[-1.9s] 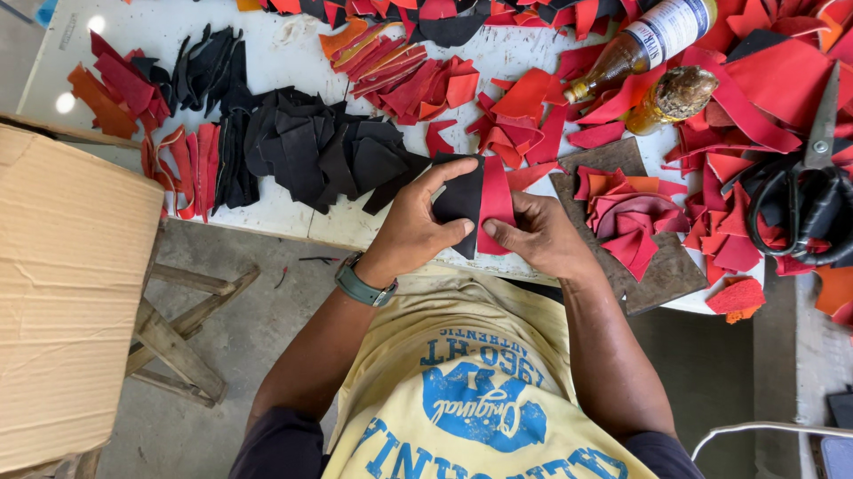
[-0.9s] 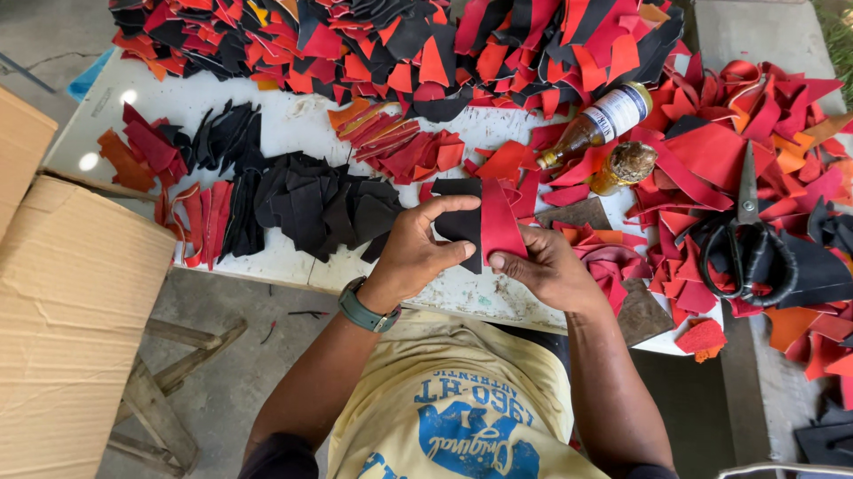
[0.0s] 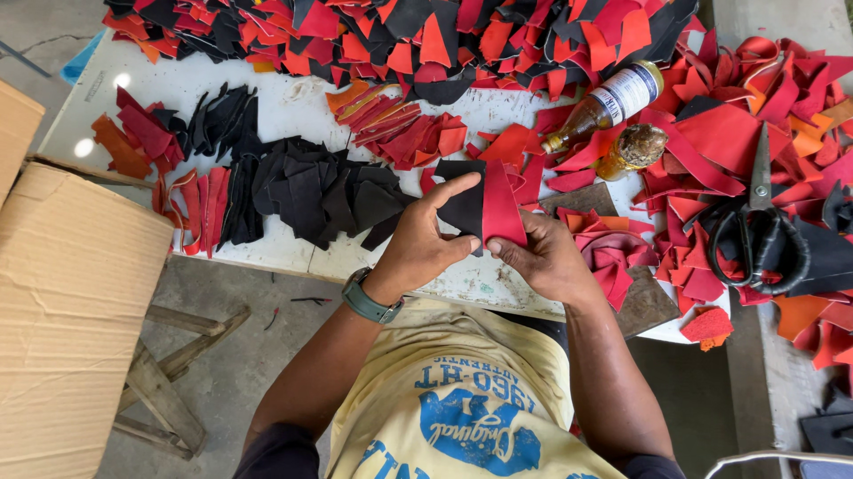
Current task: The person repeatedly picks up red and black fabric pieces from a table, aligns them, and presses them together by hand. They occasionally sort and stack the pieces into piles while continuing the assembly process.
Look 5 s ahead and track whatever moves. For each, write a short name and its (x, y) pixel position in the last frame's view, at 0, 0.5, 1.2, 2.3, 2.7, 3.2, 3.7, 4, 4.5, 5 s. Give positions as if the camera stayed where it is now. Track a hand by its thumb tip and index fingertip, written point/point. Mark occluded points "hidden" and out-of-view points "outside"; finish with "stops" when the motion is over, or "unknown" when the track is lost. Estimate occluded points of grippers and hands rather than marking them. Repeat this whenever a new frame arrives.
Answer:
joined black and crimson fabric piece: (481, 202) (499, 197) (508, 208) (500, 246) (492, 252) (491, 253) (494, 249) (491, 260) (508, 223) outside
left hand: (471, 241)/(476, 175) (479, 238)/(455, 171) (490, 241)/(481, 198) (491, 242)/(495, 214) (488, 237)/(493, 215) (502, 228)/(499, 212) (487, 256)/(482, 214) (484, 263)/(482, 228) (498, 240)/(483, 200) outside
right hand: (491, 246)/(486, 231) (497, 236)/(498, 224) (499, 250)/(494, 235) (509, 244)/(516, 249) (509, 242)/(508, 233) (513, 223)/(514, 227) (503, 262)/(510, 228) (504, 268)/(505, 234) (520, 225)/(522, 212) (487, 294)/(484, 283)

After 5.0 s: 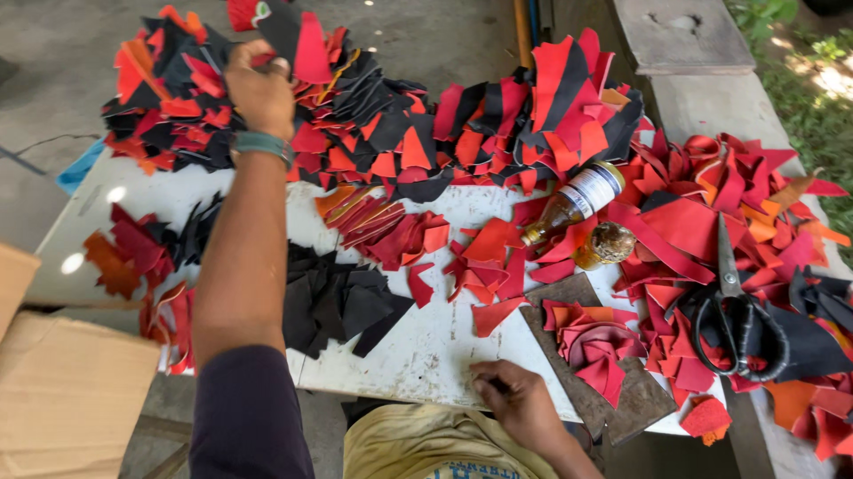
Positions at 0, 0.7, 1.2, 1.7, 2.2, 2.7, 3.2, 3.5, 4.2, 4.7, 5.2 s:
black triangular fabric piece: hidden (369, 299) (377, 303) (360, 281) (423, 347) (423, 344) (424, 339) (423, 339) (432, 333) (436, 341) (442, 341)
orange-red triangular fabric piece: (494, 315) (494, 315) (494, 315) (494, 315) (494, 315) (494, 315) (481, 362) (498, 339) (467, 341) (473, 344) (474, 351)
left hand: (286, 53)/(270, 35) (350, 289)/(350, 264) (365, 316)/(370, 296) (351, 279)/(348, 272) (426, 341)/(430, 328) (415, 332)/(427, 323) (413, 331)/(425, 320) (416, 329)/(422, 316) (451, 348)/(443, 310) (449, 361)/(451, 320) (452, 369)/(453, 315)
right hand: (483, 385)/(479, 373) (439, 373)/(437, 350) (383, 335)/(380, 285) (381, 348)/(375, 305) (442, 335)/(441, 325) (521, 305)/(522, 292) (495, 372)/(487, 344) (488, 341)/(492, 328) (474, 359)/(482, 343) (470, 374)/(470, 331) (466, 378)/(478, 316)

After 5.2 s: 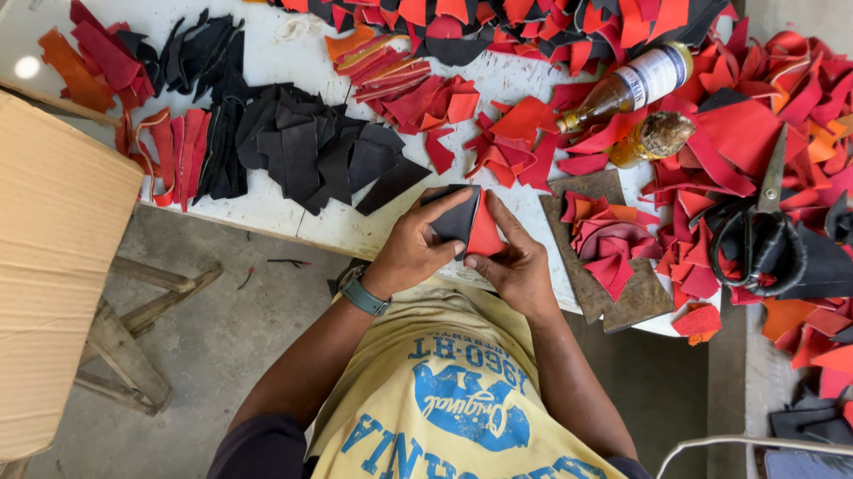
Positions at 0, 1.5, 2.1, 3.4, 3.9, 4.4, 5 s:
black triangular fabric piece: (453, 216) (451, 211) (460, 209) (455, 210) (463, 230) stops
orange-red triangular fabric piece: (484, 232) (487, 223) (500, 221) (488, 213) (494, 242) (493, 247) (490, 241)
left hand: (457, 247)/(469, 191) (459, 246)/(464, 183) (469, 239)/(479, 176) (461, 195)/(464, 136) (475, 221)/(481, 197) (474, 223)/(476, 203) (479, 206)/(485, 193)
right hand: (468, 260)/(492, 199) (469, 251)/(494, 200) (480, 252)/(503, 199) (486, 219)/(492, 190) (494, 224)/(496, 206) (495, 222)/(502, 216) (496, 212)/(495, 210)

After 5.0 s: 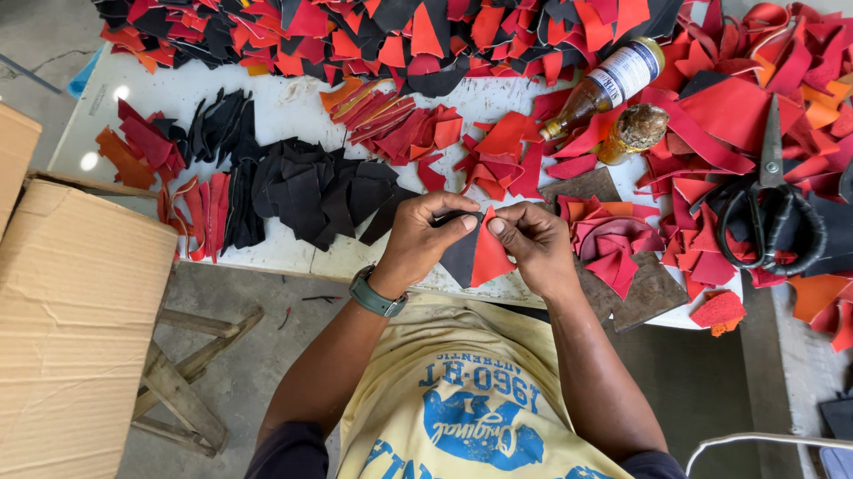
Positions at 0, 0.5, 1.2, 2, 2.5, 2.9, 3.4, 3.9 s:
black triangular fabric piece: (460, 249) (459, 253) (478, 226) (459, 229) (459, 228) (460, 229) (454, 224) (452, 224)
orange-red triangular fabric piece: (490, 254) (488, 258) (511, 229) (481, 227) (480, 224) (481, 220) hidden hidden
left hand: (472, 222)/(477, 209) (475, 224)/(475, 217) (484, 233)/(470, 194) (466, 256)/(458, 231) (466, 259)/(459, 236) (468, 255)/(460, 230) (467, 247)/(459, 227) (464, 248)/(455, 229)
right hand: (493, 226)/(493, 224) (491, 226)/(493, 226) (501, 233)/(508, 207) (472, 263)/(473, 233) (468, 263)/(475, 229) (469, 255)/(476, 223) (466, 231)/(472, 202) (459, 230)/(467, 200)

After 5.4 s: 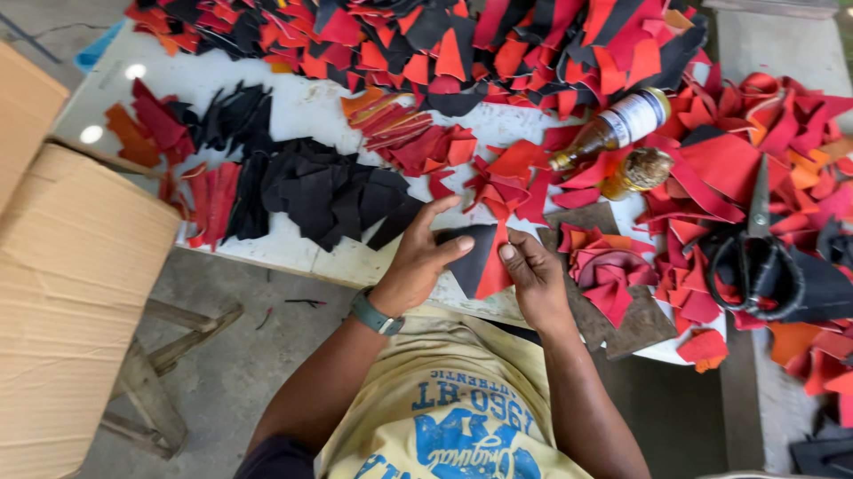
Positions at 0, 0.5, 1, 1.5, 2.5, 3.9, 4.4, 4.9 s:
black triangular fabric piece: (467, 254) (469, 244) (404, 80) hidden hidden hidden hidden hidden
orange-red triangular fabric piece: (496, 263) (497, 254) (431, 100) hidden hidden hidden hidden hidden
orange-red oblong fabric piece: hidden hidden hidden hidden (587, 106) (500, 265) stops
left hand: (467, 247)/(464, 209) (469, 254)/(465, 223) (406, 105)/(397, 104) outside (518, 225)/(510, 191) (468, 224)/(474, 198) (345, 225)/(319, 191) (315, 222)/(302, 201)
right hand: (503, 247)/(493, 232) (507, 251)/(493, 241) (494, 256)/(494, 245) (480, 300)/(477, 285) (607, 122)/(600, 122) (511, 275)/(516, 265) (457, 275)/(462, 239) (393, 263)/(391, 226)

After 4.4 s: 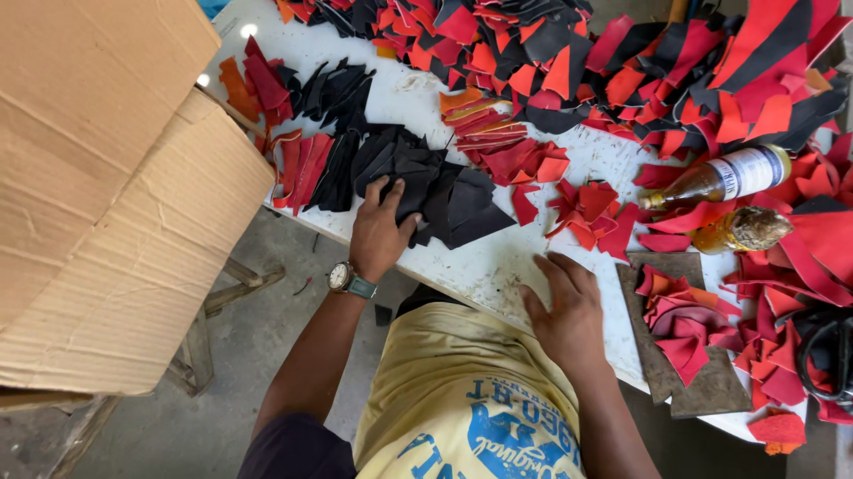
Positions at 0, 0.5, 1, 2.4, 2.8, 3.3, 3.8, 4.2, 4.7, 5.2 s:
stack of black fabric pieces: (416, 190) (416, 190) (416, 190) (506, 156) (495, 188) (439, 217) (436, 235) (432, 250) (406, 243) (416, 235)
black angular fabric scrap: hidden hidden hidden hidden hidden hidden hidden (456, 217) (542, 214) (481, 198)
left hand: (417, 218)/(401, 180) (392, 209)/(383, 186) (401, 247)/(382, 219) (384, 199)/(376, 183) (410, 207)/(399, 183) (437, 211)/(428, 186) (435, 233)/(439, 215) (420, 245)/(421, 232) (405, 236)/(413, 216) (417, 244)/(422, 210)
right hand: (523, 292)/(537, 259) (458, 266)/(465, 229) (433, 267)/(443, 231) (522, 180)/(520, 156) (503, 203)/(507, 176) (457, 244)/(470, 204) (465, 233)/(473, 206) (468, 224)/(464, 222) (547, 213)/(554, 213) (491, 214)/(503, 192)

